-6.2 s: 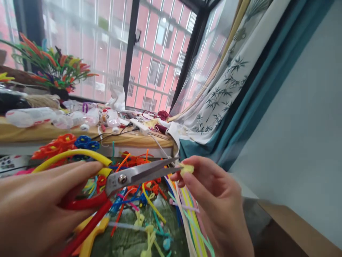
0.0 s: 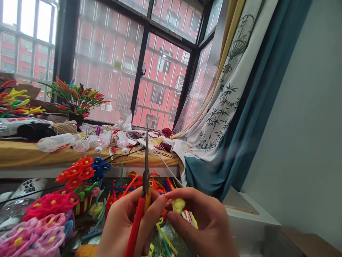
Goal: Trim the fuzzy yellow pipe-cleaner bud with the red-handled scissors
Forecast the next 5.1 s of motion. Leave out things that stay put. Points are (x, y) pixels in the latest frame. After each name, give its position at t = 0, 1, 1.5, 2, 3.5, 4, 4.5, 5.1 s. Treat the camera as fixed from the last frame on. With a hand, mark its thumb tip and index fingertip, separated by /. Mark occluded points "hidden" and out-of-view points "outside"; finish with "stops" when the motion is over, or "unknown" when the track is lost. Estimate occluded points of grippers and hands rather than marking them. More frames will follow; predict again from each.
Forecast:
red-handled scissors: hidden (138, 192) (135, 188) (131, 183) hidden hidden (125, 186) (131, 195)
fuzzy yellow pipe-cleaner bud: (178, 206) (179, 205) (175, 205) (175, 199) hidden hidden (168, 184) (176, 181)
yellow flexible tube: hidden (145, 195) hidden hidden hidden hidden (133, 190) (141, 196)
right hand: (159, 214)/(162, 200) (171, 208)/(169, 203) (172, 189)/(168, 205) (172, 185)/(167, 199) unknown

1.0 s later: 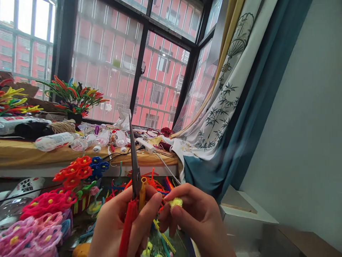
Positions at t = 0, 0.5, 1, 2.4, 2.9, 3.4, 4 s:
red-handled scissors: (135, 191) (131, 187) (128, 182) hidden hidden (121, 185) (128, 194)
fuzzy yellow pipe-cleaner bud: (176, 203) (172, 204) (172, 198) hidden hidden (165, 183) (173, 180)
yellow flexible tube: (142, 194) hidden hidden hidden hidden (130, 189) (138, 195)
right hand: (167, 206)/(166, 202) (169, 188)/(165, 204) (169, 184)/(164, 198) unknown

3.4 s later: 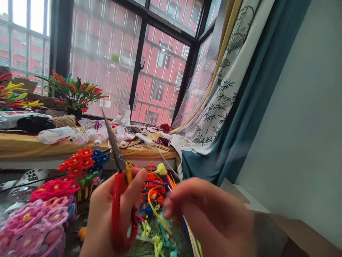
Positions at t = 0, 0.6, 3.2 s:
red-handled scissors: (121, 170) (127, 178) (135, 175)
fuzzy yellow pipe-cleaner bud: (161, 169) (168, 166) (167, 165)
yellow flexible tube: (129, 174) (135, 178) (141, 178)
left hand: (146, 169)/(137, 192) (152, 174)/(141, 199) (159, 177)/(152, 193)
right hand: (166, 188)/(154, 193) (154, 171)/(154, 178) (152, 174)/(156, 186)

